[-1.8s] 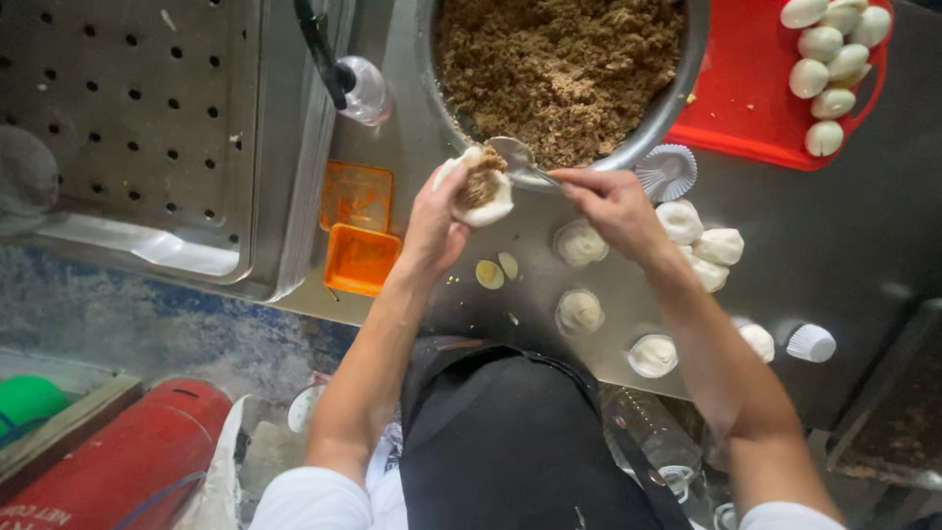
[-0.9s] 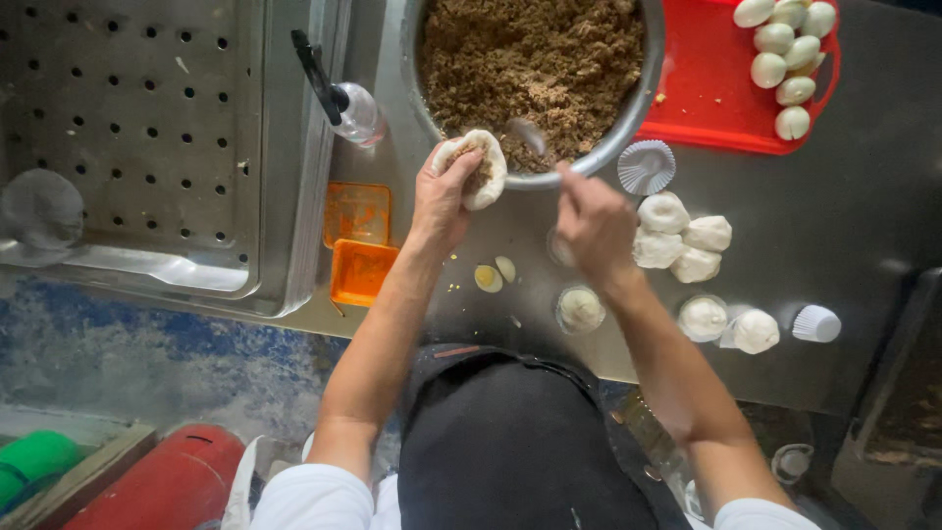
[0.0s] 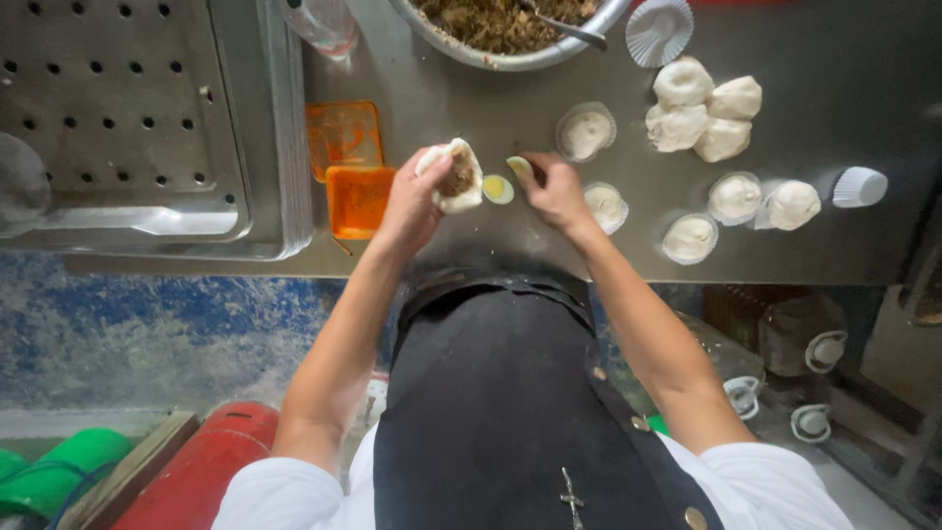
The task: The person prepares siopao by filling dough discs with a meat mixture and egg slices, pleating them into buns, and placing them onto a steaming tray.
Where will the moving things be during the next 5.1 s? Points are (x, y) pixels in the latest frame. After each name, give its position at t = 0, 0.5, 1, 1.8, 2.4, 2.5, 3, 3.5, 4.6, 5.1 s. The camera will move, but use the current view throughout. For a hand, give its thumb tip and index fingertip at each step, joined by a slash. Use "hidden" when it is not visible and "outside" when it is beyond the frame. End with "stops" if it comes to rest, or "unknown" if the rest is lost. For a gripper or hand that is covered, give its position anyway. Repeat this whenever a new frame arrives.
white siopao dough: (453, 175) (487, 172) (491, 183) (495, 172) (500, 185) (501, 192) (505, 199) (490, 189) (491, 190) (523, 202)
boiled egg wedge: (520, 168) (508, 173) (488, 176) (496, 177) hidden hidden hidden hidden hidden hidden
left hand: (446, 159)/(453, 149) (491, 164)/(495, 142) (499, 186)/(508, 146) (502, 182)/(503, 134) (499, 192)/(515, 145) (498, 196)/(515, 155) (496, 144)/(495, 118) (470, 177)/(492, 159) (542, 245)/(480, 141) (524, 201)/(543, 175)
right hand: (517, 173)/(517, 153) (509, 187)/(508, 160) (514, 173)/(513, 156) (531, 179)/(535, 160) (521, 194)/(525, 153) (517, 194)/(518, 176) (508, 207)/(506, 179) (493, 207)/(495, 189) (523, 207)/(529, 181) (546, 214)/(559, 193)

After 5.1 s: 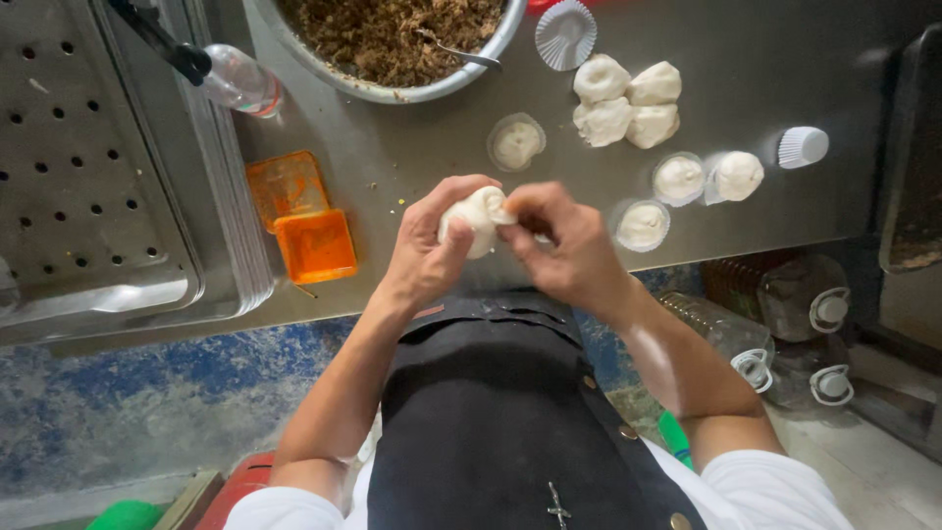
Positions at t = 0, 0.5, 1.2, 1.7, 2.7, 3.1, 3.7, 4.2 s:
white siopao dough: (475, 219) (482, 216) (496, 195) (494, 181) (544, 102) (570, 104) (705, 125) hidden
white siopao dough: (655, 84) (655, 84) (655, 84) (655, 84) (655, 84) (655, 84) (655, 84) (705, 87)
white paper liner: (565, 34) (565, 34) (563, 45) (556, 44) (528, 92) (537, 87) (707, 112) hidden
left hand: (468, 220)/(493, 189) (486, 199)/(470, 129) (468, 143)/(501, 153) (457, 132)/(506, 147) (505, 117)/(530, 141) (494, 72)/(538, 78) (505, 98)/(489, 95) (581, 140)/(574, 121)
right hand: (502, 225)/(510, 203) (498, 225)/(505, 212) (549, 44)/(591, 18) (563, 73)/(568, 70) (532, 106)/(542, 70) (588, 102)/(583, 73) (693, 117)/(738, 85) (699, 80)/(705, 73)

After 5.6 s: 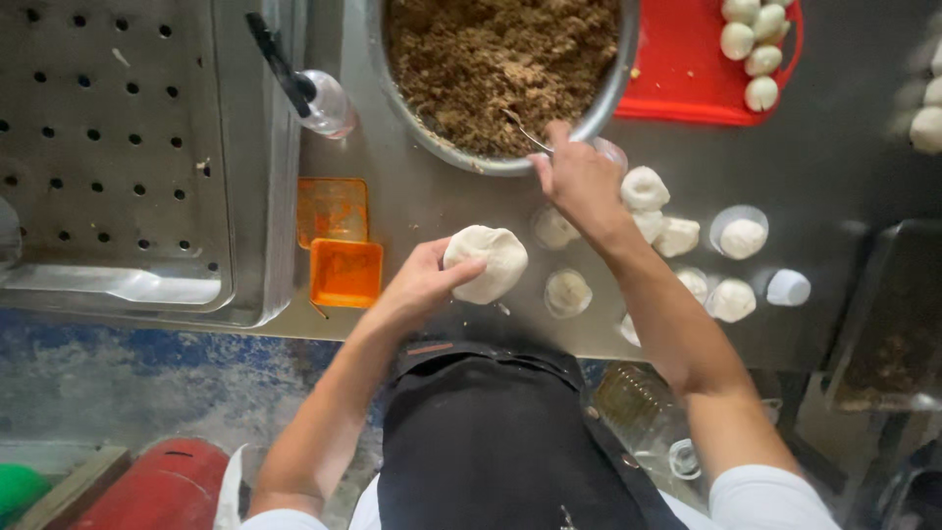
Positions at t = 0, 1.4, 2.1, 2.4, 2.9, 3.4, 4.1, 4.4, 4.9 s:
metal spoon: (536, 141) (525, 136) (525, 145) (532, 132) (520, 155) (532, 168) (509, 175) (519, 161) (532, 144)
white siopao dough: (486, 264) (449, 120) (471, 163) (481, 130) (476, 152) (470, 126) (463, 98) (458, 94) (463, 124)
left hand: (482, 264)/(493, 246) (428, 109)/(445, 93) (457, 151)/(468, 134) (476, 120)/(479, 105) (467, 137)/(472, 124) (425, 117)/(458, 96) (419, 104)/(446, 76) (414, 100)/(440, 70) (462, 123)/(450, 99)
right hand: (537, 154)/(555, 136) (568, 172)/(554, 144) (563, 169)/(549, 149) (551, 183)/(547, 151) (554, 200)/(545, 164) (561, 209)/(554, 175) (546, 224)/(527, 182) (560, 215)/(545, 175) (557, 183)/(553, 154)

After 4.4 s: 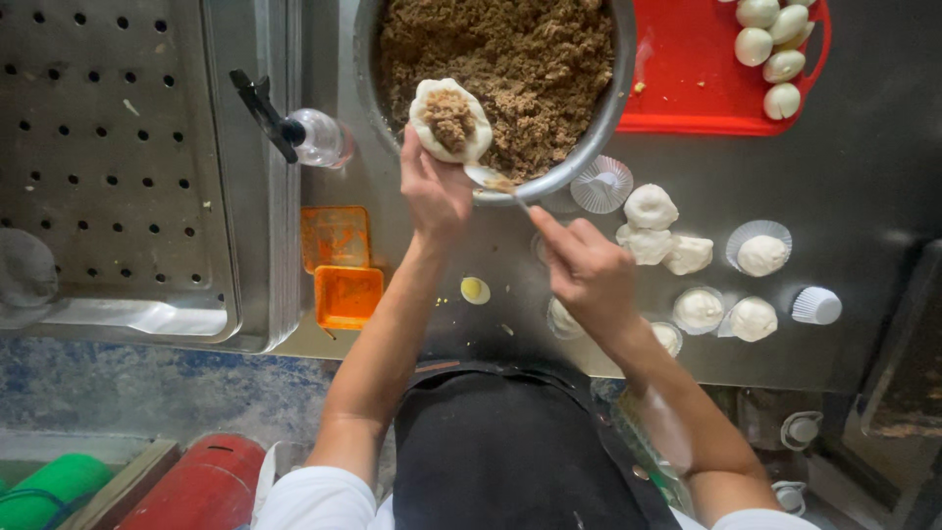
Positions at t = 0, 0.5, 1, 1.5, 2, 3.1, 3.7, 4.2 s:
metal spoon: (511, 191) (522, 176) (525, 206) (529, 235) stops
white siopao dough: (450, 121) (455, 153) (444, 202) (432, 311) (446, 309) (434, 308) (438, 320) (443, 343)
boiled egg slice with yolk: (474, 290) (474, 290) (474, 290) (471, 301) (481, 300) (476, 294) (445, 321) (455, 338)
left hand: (405, 130)/(433, 95) (454, 151)/(443, 126) (446, 196)/(443, 172) (440, 304)/(441, 292) (450, 301)/(453, 287) (445, 318)/(445, 287) (440, 339)/(445, 290) (448, 355)/(459, 308)
right hand: (553, 247)/(535, 208) (547, 218)/(542, 189) (532, 179)/(536, 153) (472, 301)/(475, 290) (491, 301)/(491, 290) (473, 291)/(478, 279) (466, 335)/(464, 320) (477, 359)/(479, 349)

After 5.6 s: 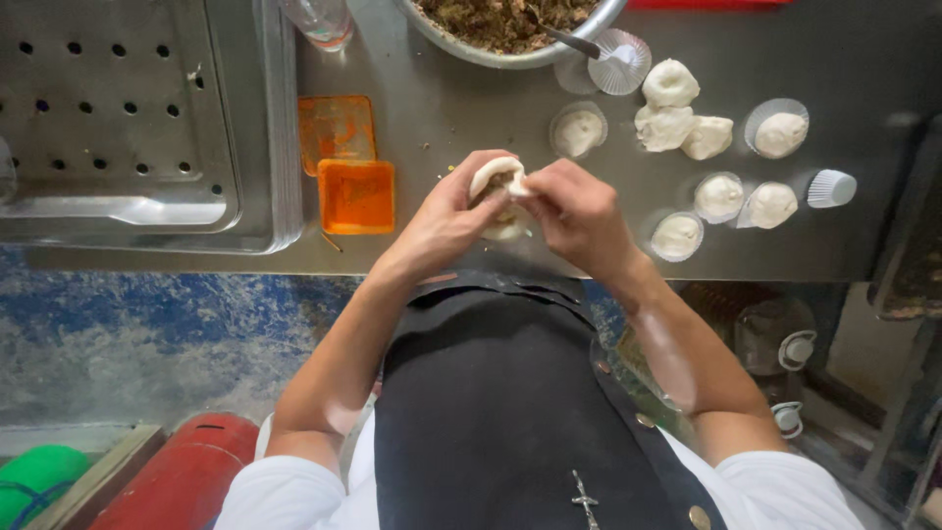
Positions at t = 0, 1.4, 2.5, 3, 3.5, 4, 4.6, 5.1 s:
white siopao dough: (499, 191) (551, 203) (594, 183) (524, 211) (464, 171) (495, 160) (545, 148) (596, 63)
left hand: (513, 190)/(518, 163) (571, 207)/(578, 162) (628, 223)/(631, 184) (593, 283)/(552, 195) (460, 177)/(481, 151) (483, 91)/(517, 114) (543, 97)/(575, 115) (580, 99)/(572, 106)
right hand: (521, 196)/(527, 183) (591, 229)/(602, 219) (642, 219)/(650, 198) (594, 233)/(594, 188) (488, 184)/(500, 159) (528, 168)/(531, 156) (614, 151)/(628, 106) (624, 71)/(624, 34)

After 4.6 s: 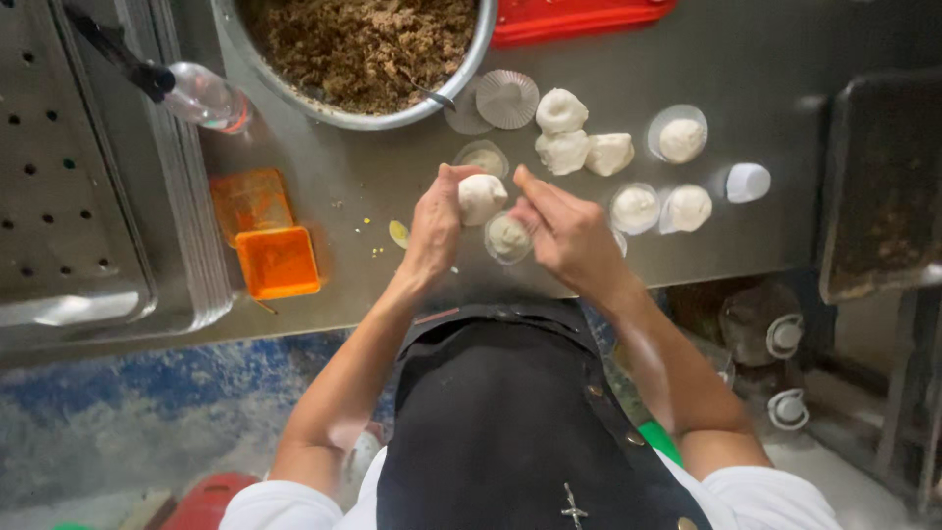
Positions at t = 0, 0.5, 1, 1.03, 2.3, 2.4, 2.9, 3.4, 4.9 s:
metal spoon: (430, 94) (430, 94) (430, 94) (430, 94) (430, 94) (430, 94) (430, 94) (422, 57) (400, 105)
white siopao dough: (480, 199) (528, 106) (559, 168) (564, 175) (571, 216) stops
white siopao dough: (609, 153) (609, 153) (609, 153) (609, 153) (581, 192) (553, 228) (490, 239) (402, 223) (336, 157)
white paper liner: (506, 99) (534, 95) (561, 161) (566, 168) (576, 220) stops
left hand: (447, 170)/(488, 175) (502, 152)/(504, 153) (501, 104)/(531, 109) (499, 106)/(520, 109) (554, 114)/(620, 74) (558, 121)/(590, 84) (501, 259)/(513, 236) (372, 218)/(380, 200) (293, 129)/(305, 116)
right hand: (516, 212)/(519, 171) (544, 116)/(534, 85) (573, 186)/(587, 141) (577, 191)/(592, 145) (596, 158)/(650, 76) (605, 167)/(636, 80) (516, 132)/(508, 140) (457, 82)/(456, 74) (433, 120)/(417, 107)

